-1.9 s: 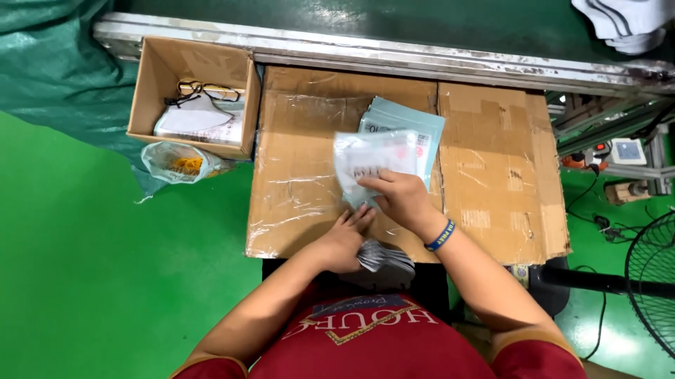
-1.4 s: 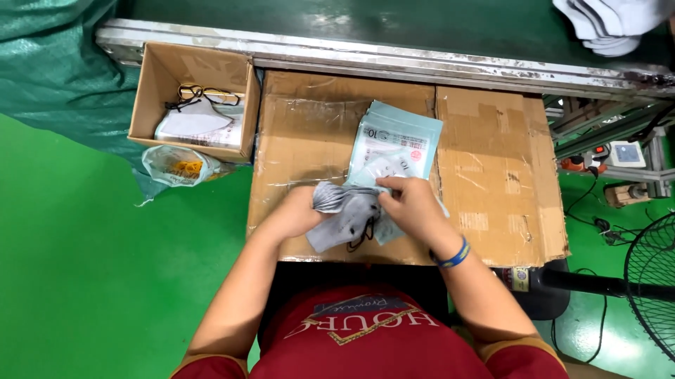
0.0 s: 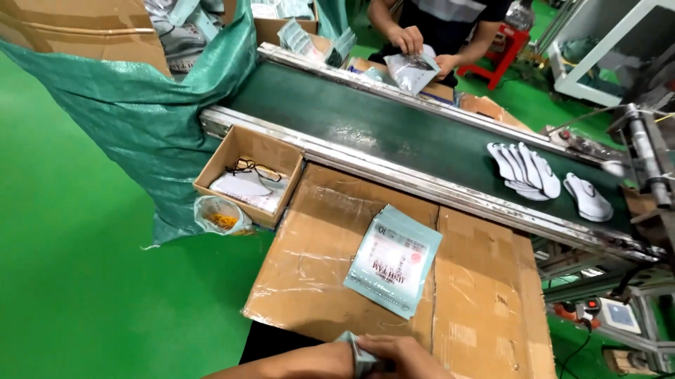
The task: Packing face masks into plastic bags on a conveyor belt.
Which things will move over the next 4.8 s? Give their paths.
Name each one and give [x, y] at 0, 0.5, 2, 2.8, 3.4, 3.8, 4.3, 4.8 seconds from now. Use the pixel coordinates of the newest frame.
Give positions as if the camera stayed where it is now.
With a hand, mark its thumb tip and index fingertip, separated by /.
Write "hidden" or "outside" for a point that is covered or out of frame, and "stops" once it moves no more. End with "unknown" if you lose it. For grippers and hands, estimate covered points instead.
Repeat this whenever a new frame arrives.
stack of grey face masks: [395, 318] [386, 355] hidden hidden hidden hidden hidden hidden
light teal printed plastic bag: [361, 356] [383, 340] hidden hidden hidden hidden hidden hidden
stack of grey face masks: [524, 171] [524, 171] [524, 171] [498, 142] [414, 210] [328, 263] [338, 272] [349, 303]
left hand: [384, 366]/[398, 355] [371, 333]/[375, 303] [324, 235]/[327, 236] [488, 152]/[457, 147] [395, 232]/[400, 190] [323, 289]/[322, 237] [329, 295]/[329, 255] [325, 303]/[334, 279]
right hand: [377, 372]/[363, 336] [389, 330]/[385, 315] [531, 194]/[554, 186] [488, 173]/[495, 162] [418, 252]/[411, 227] [331, 283]/[333, 244] [339, 292]/[338, 274] [366, 304]/[366, 278]

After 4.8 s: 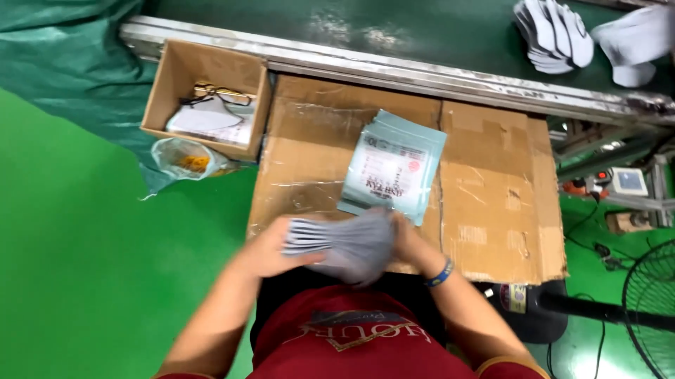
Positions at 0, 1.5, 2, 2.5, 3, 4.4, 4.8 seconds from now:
stack of grey face masks: [343, 245] [353, 244] [365, 208] [372, 239] [381, 276] hidden hidden
light teal printed plastic bag: [388, 176] [377, 200] [406, 205] [358, 294] [385, 255] [387, 273] hidden
left hand: [318, 245]/[325, 217] [339, 243]/[349, 230] [354, 219]/[359, 211] [377, 314]/[389, 302] [373, 271]/[376, 237] [359, 263]/[368, 257] outside
right hand: [363, 235]/[360, 209] [387, 208]/[376, 204] [358, 233]/[359, 201] [370, 297]/[365, 266] [394, 253]/[390, 238] unknown

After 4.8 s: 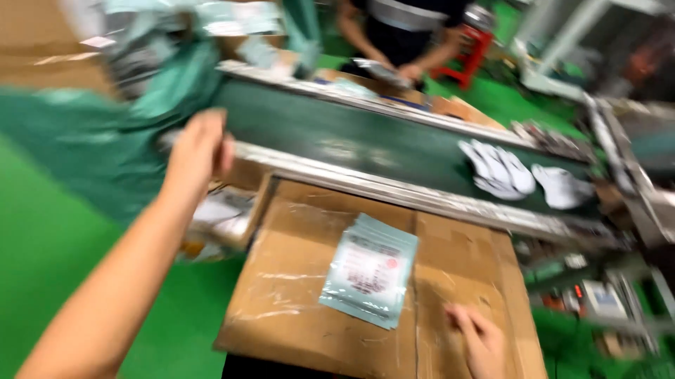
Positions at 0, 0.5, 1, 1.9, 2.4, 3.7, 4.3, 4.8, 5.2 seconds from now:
stack of grey face masks: [498, 171] [489, 171] [453, 159] [376, 238] [309, 296] [342, 376] outside [323, 314] [343, 320]
light teal printed plastic bag: [368, 274] [368, 274] [368, 274] [368, 274] [368, 274] [367, 286] [367, 289] [390, 299] [377, 294]
left hand: [217, 126]/[228, 131] [332, 265]/[333, 256] [445, 150]/[414, 156] [364, 261]/[364, 208] [307, 323]/[299, 262] outside/[340, 337] outside/[347, 371] [329, 315]/[332, 306] [335, 330]/[347, 319]
right hand: [464, 312]/[454, 309] [508, 179]/[523, 178] [468, 170]/[469, 170] [392, 277]/[386, 253] [306, 325]/[316, 285] [369, 338]/[369, 324] [357, 324]/[348, 310] [346, 316]/[346, 293] [358, 325]/[351, 304]

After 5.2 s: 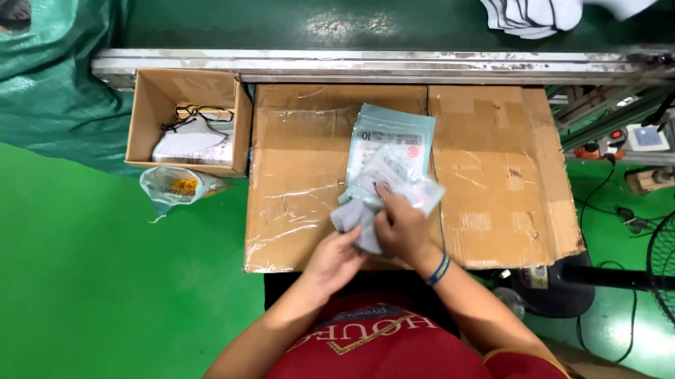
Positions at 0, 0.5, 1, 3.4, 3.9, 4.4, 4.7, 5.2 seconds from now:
stack of grey face masks: [361, 219] [377, 238] [394, 259] hidden hidden hidden hidden hidden
light teal printed plastic bag: [393, 187] [378, 282] [396, 250] hidden hidden hidden hidden hidden
left hand: [355, 227]/[365, 216] [403, 288]/[410, 282] [380, 257]/[376, 251] [289, 198]/[277, 179] [291, 200]/[280, 180] [294, 199]/[283, 179] [293, 198]/[282, 178] [289, 196]/[277, 179]
right hand: [376, 220]/[367, 202] [395, 287]/[379, 255] [407, 239]/[405, 232] unknown

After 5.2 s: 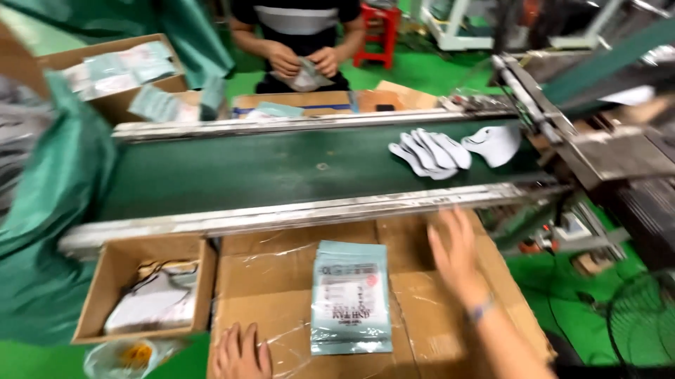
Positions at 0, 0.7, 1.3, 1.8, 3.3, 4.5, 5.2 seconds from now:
stack of grey face masks: [430, 153] [360, 185] [374, 176] [348, 310] outside outside [327, 378]
light teal printed plastic bag: [350, 302] [350, 302] [350, 302] [350, 302] [367, 300] [359, 313] [394, 316]
left hand: [266, 344]/[254, 326] [338, 210]/[315, 211] [380, 181]/[348, 161] [340, 329]/[307, 264] outside/[329, 364] outside/[374, 359] [325, 372]/[331, 358]
right hand: [433, 234]/[445, 213] [380, 188]/[382, 188] [399, 182]/[405, 173] [376, 340]/[360, 304] [381, 360]/[370, 345] [357, 348]/[344, 342] [357, 349]/[354, 326]

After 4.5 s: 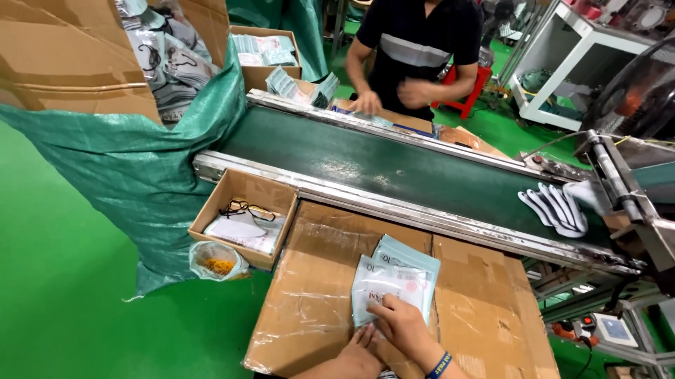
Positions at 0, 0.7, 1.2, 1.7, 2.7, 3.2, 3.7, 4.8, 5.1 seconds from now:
stack of grey face masks: [387, 374] [355, 326] [389, 320] hidden hidden [392, 350] hidden hidden hidden
light teal printed plastic bag: [388, 294] [420, 307] [382, 320] [385, 366] [398, 370] [393, 340] hidden hidden hidden
left hand: [381, 365]/[384, 346] [351, 324]/[359, 315] unknown
right hand: [383, 317]/[373, 307] [382, 318]/[385, 298] [365, 372]/[361, 345] [388, 371]/[385, 365] [409, 368]/[401, 361] [480, 338]/[459, 343] [446, 325]/[446, 319] [418, 336]/[436, 323] [418, 332]/[437, 320]

